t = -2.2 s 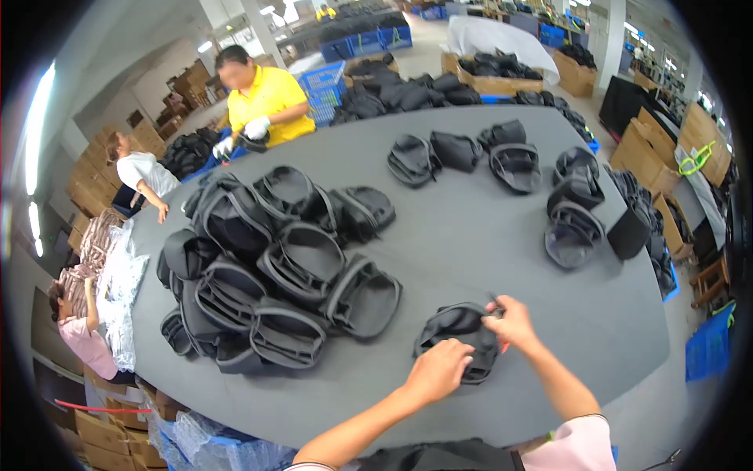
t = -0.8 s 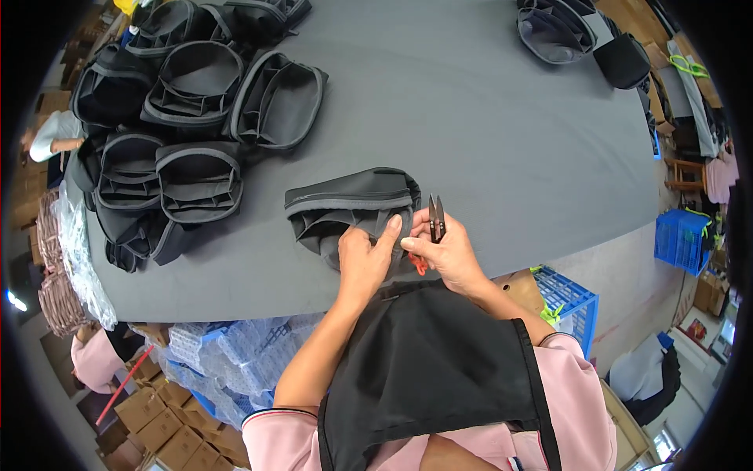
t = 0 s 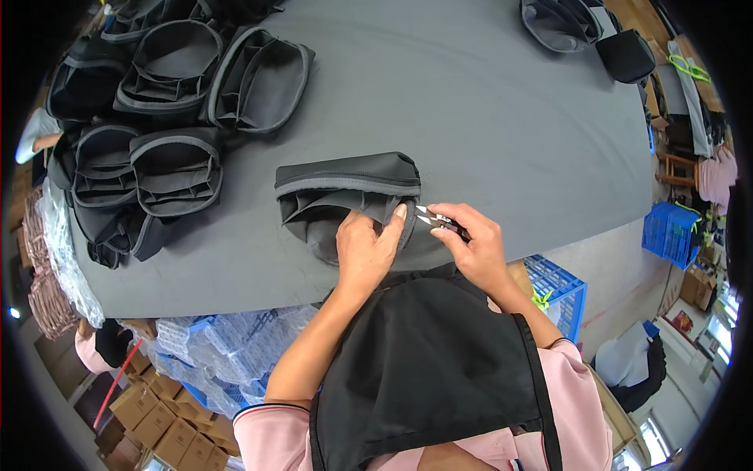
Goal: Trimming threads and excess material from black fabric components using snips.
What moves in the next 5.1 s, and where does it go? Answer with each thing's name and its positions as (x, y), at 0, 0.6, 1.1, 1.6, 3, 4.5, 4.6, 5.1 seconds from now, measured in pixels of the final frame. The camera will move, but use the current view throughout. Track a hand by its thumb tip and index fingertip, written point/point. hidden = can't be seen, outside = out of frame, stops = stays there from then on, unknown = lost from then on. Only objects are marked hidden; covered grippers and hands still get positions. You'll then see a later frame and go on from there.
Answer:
black fabric pouch: (347, 205) (348, 206) (349, 193) (347, 193) (356, 223) (359, 234) stops
thread snips with orange loop: (442, 221) (446, 224) (440, 238) (420, 237) (451, 254) (440, 251) (437, 249) (462, 252)
left hand: (402, 212)/(386, 220) (405, 212)/(385, 225) (406, 193)/(367, 225) (407, 191)/(368, 225) (410, 267)/(403, 250) (386, 255)/(394, 253) (392, 254)/(399, 252) (344, 205)/(366, 196)
right hand: (439, 228)/(436, 207) (441, 231)/(442, 214) (433, 243)/(436, 225) (428, 245)/(428, 230) (442, 259)/(447, 238) (436, 262)/(431, 242) (433, 260)/(429, 240) (434, 260)/(443, 229)

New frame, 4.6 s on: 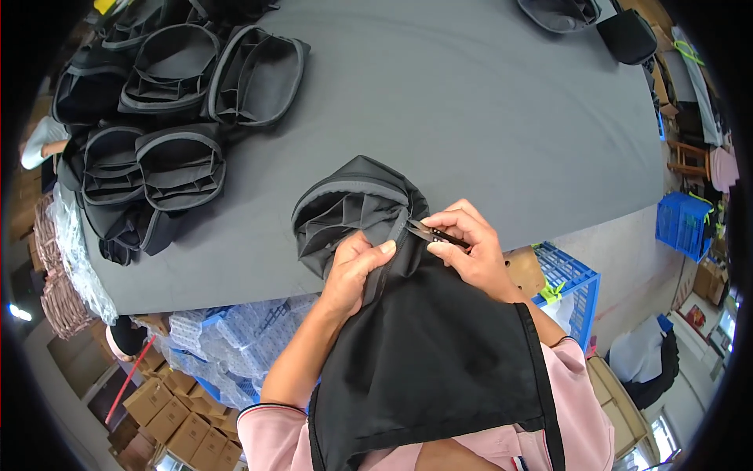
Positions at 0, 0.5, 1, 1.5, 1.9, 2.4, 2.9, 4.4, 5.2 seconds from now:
black fabric pouch: (359, 219) (353, 218) (354, 199) (360, 207) (363, 207) (362, 208) (362, 202) (354, 174) (355, 176)
thread snips with orange loop: (437, 234) (460, 236) (402, 160) (456, 206) (443, 199) (429, 195) (442, 194) (433, 183) (451, 176)
left hand: (390, 239)/(398, 238) (340, 191)/(362, 182) (392, 184)/(390, 192) (400, 177)/(391, 181) (401, 180)/(394, 183) (400, 181)/(392, 183) (404, 173)/(377, 189) (406, 173)/(389, 169) (406, 177)/(389, 171)
right hand: (433, 246)/(428, 225) (431, 245)/(440, 213) (386, 172)/(394, 170) (439, 203)/(444, 188) (433, 208)/(434, 197) (431, 202)/(429, 186) (426, 197)/(431, 188) (442, 193)/(439, 175) (437, 184)/(443, 166)

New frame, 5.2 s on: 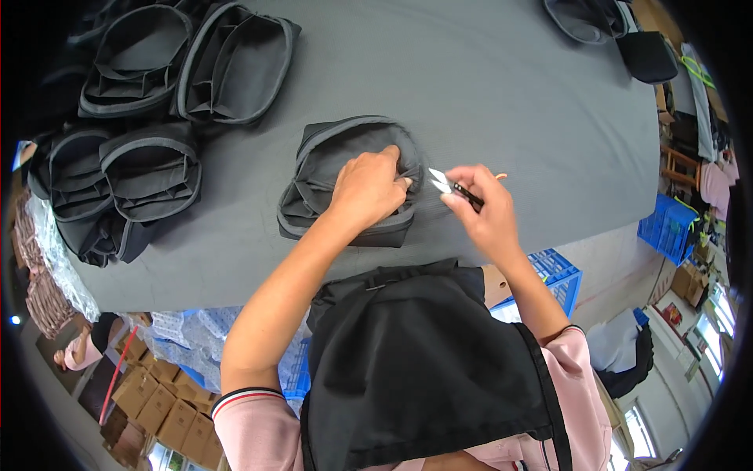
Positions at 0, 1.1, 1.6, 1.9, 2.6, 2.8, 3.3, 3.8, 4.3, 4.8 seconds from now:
black fabric pouch: (348, 180) (349, 190) (350, 201) (356, 214) (365, 215) (364, 214) (372, 222) (381, 220) (381, 217) (382, 233)
thread snips with orange loop: (456, 190) (424, 156) (445, 173) (442, 191) (448, 197) (448, 220) (437, 226) (459, 224) (451, 227) (480, 208)
left hand: (405, 183)/(386, 175) (406, 183)/(385, 166) (406, 196)/(403, 173) (410, 212)/(409, 186) (411, 206)/(411, 179) (401, 193)/(404, 169) (394, 193)/(398, 170) (394, 167)/(400, 181) (390, 164)/(394, 186) (444, 245)/(419, 221)
right hand: (440, 197)/(449, 177) (415, 152)/(418, 145) (438, 179)/(441, 162) (440, 200)/(444, 180) (447, 206)/(451, 191) (446, 227)/(450, 208) (428, 235)/(433, 214) (445, 232)/(453, 211) (438, 235)/(444, 213) (472, 215)/(478, 197)

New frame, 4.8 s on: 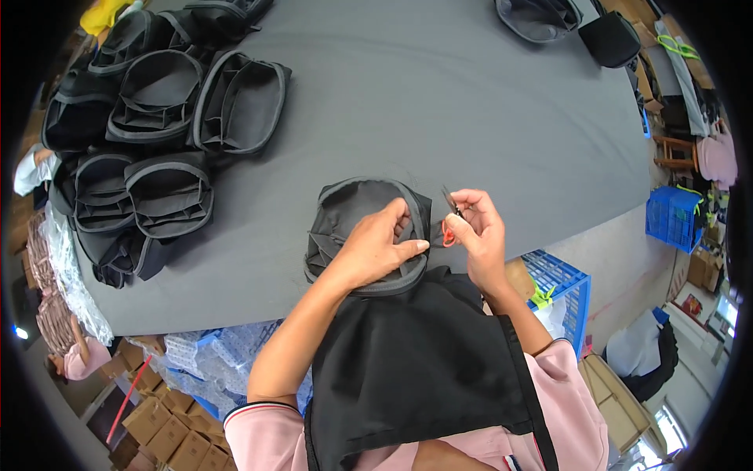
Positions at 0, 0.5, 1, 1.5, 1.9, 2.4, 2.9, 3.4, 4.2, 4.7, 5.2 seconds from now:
black fabric pouch: (367, 235) (364, 240) (363, 248) (372, 204) (372, 215) (66, 220) (107, 170) (105, 179) stops
black fabric pouch: (538, 16) (538, 16) (538, 16) (538, 16) (538, 16) (538, 16) (538, 16) (537, 12) (511, 23) (327, 198) (332, 208)
thread snips with orange loop: (455, 207) (443, 205) (427, 203) (469, 171) (490, 170) (476, 167) (488, 160) (568, 27) (545, 54) (401, 200) (406, 197)
left hand: (426, 245)/(403, 227) (417, 236)/(403, 223) (408, 253)/(404, 222) (441, 251)/(431, 250) (305, 188)/(338, 187) (72, 230)/(75, 246) (145, 198)/(107, 192) (132, 180)/(101, 178) (361, 126)/(357, 85) (372, 186)/(353, 205) (376, 200)/(359, 215)
right hand: (448, 214)/(452, 198) (431, 207)/(421, 207) (414, 206)/(401, 211) (445, 171)/(432, 171) (489, 164)/(481, 164) (462, 164)/(455, 169) (478, 144)/(466, 150) (560, 27)/(563, 19) (529, 42)/(539, 55) (375, 214)/(391, 210) (390, 203)/(394, 214)

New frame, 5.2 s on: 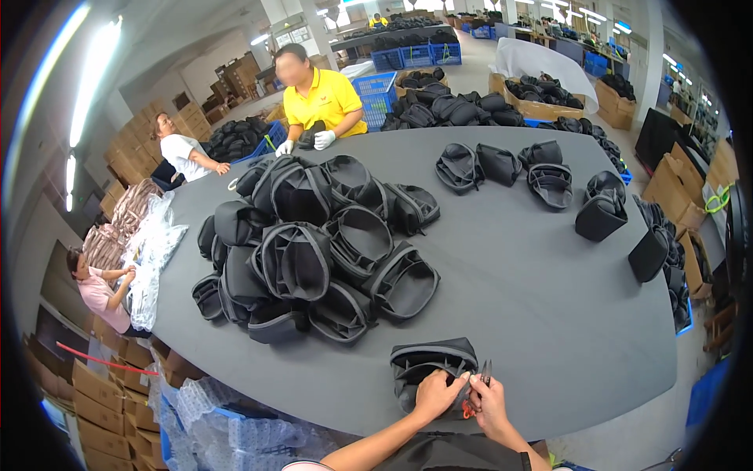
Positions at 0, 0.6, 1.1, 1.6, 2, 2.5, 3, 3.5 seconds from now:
left hand: (467, 373)/(449, 383) (454, 363)/(453, 368) (460, 379)/(454, 384) (461, 384)/(451, 386) stops
right hand: (474, 378)/(473, 385) (484, 378)/(484, 376) (475, 380)/(479, 376) (469, 377)/(470, 375) (483, 384)/(488, 371) stops

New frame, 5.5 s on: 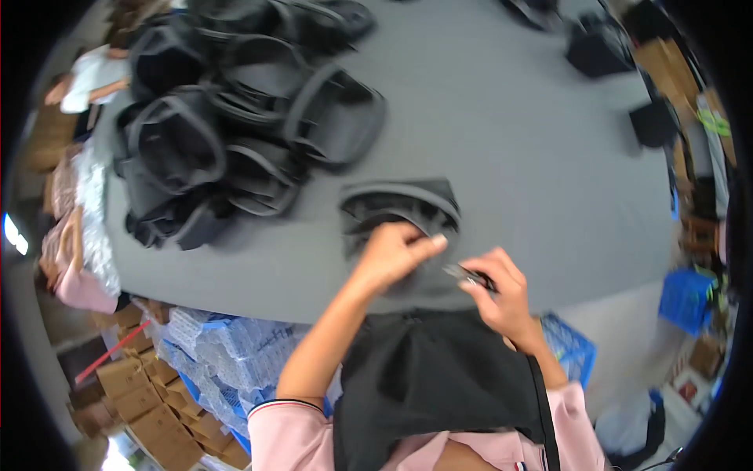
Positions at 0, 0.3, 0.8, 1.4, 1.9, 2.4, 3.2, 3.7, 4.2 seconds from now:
black fabric pouch: (400, 231) (409, 233) (408, 244) (408, 281) (410, 283) (405, 282) (380, 267) (416, 260) (421, 258)
thread snips with orange loop: (472, 277) (467, 245) (470, 245) (470, 288) (475, 293) (478, 278) (482, 245) (471, 287) (473, 292)
left hand: (444, 241)/(430, 249) (440, 278)/(432, 234) (421, 274)/(410, 257) (433, 326)/(432, 325) (441, 339)/(439, 329) (452, 313)/(447, 301) (400, 268)/(396, 269) (445, 299)/(448, 275) (451, 303)/(455, 282)
right hand: (462, 284)/(463, 268) (455, 251)/(452, 241) (452, 249)/(455, 246) (454, 292)/(458, 292) (458, 298)/(460, 299) (443, 262)/(454, 269) (455, 239)/(445, 239) (475, 294)/(477, 272) (482, 300)/(480, 284)

